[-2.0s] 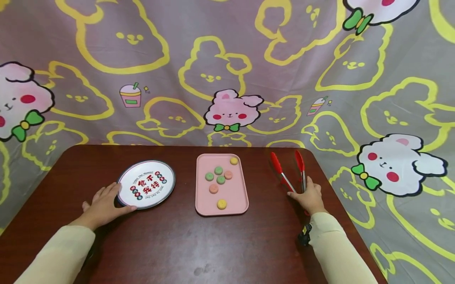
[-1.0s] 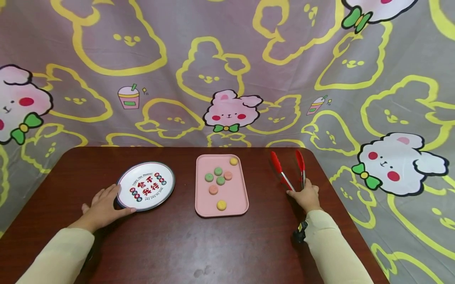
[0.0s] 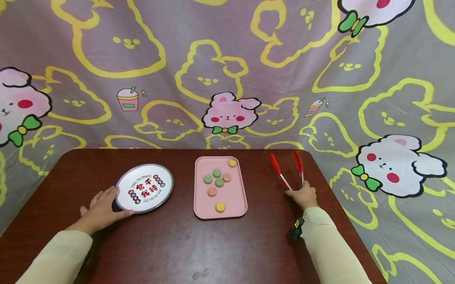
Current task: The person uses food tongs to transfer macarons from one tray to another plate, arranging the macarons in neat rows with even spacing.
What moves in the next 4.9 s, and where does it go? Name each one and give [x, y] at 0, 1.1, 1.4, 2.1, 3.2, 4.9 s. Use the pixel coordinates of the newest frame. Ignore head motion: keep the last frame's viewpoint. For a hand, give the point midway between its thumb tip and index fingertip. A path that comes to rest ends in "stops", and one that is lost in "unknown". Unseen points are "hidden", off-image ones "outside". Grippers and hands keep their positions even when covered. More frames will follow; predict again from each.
red-tipped metal tongs: [292, 177] [291, 176] [291, 174] [286, 174] [278, 177] [266, 187]
right hand: [296, 188] [297, 186] [296, 185] [294, 184] [288, 186] [280, 194]

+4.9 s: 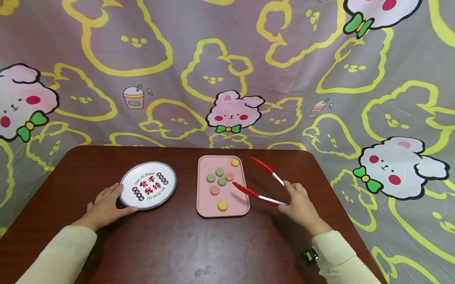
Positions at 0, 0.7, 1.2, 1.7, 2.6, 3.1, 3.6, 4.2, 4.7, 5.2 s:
red-tipped metal tongs: [269, 187] [262, 194] [260, 198] [257, 201] [255, 203] [254, 203] [252, 202] stops
right hand: [282, 194] [277, 200] [273, 204] [271, 206] [269, 207] [268, 207] [267, 205] stops

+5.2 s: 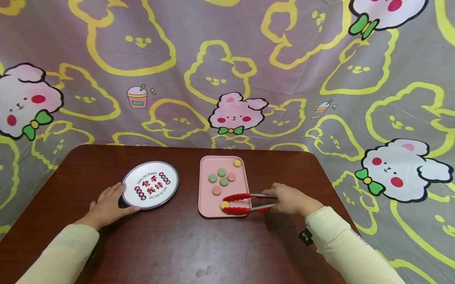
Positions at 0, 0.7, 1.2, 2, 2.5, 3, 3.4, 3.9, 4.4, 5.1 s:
red-tipped metal tongs: [252, 203] [253, 200] [253, 195] [249, 186] [243, 181] [235, 177] [228, 174] [220, 172] [213, 171] [200, 169]
yellow macaron: [225, 204] [225, 201] [223, 194] [220, 181] [216, 173] [208, 167] [200, 164] [192, 162] [186, 161] [174, 159]
right hand: [267, 204] [268, 204] [267, 199] [262, 191] [256, 187] [247, 184] [241, 179] [233, 178] [223, 178] [214, 176]

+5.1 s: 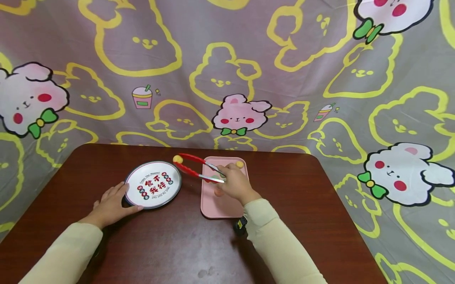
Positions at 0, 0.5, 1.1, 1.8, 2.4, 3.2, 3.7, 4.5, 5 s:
red-tipped metal tongs: [203, 170] [197, 170] [189, 170] [184, 171] [183, 173] [179, 175] stops
yellow macaron: [178, 159] [172, 161] [165, 161] [160, 163] [159, 166] [157, 168] [160, 170] stops
right hand: [217, 176] [209, 176] [202, 176] [196, 178] [194, 179] stops

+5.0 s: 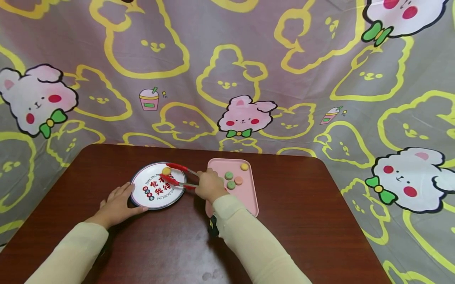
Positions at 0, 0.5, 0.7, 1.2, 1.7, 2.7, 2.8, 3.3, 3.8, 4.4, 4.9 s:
red-tipped metal tongs: [186, 177] [187, 178] [186, 178] [187, 175] [191, 175] [198, 175] [199, 176] [205, 178] [214, 180] [226, 181] [232, 183]
right hand: [198, 183] [198, 184] [198, 183] [200, 181] [205, 179] [213, 180] [214, 181] [220, 183] [227, 186] [240, 189] [246, 190]

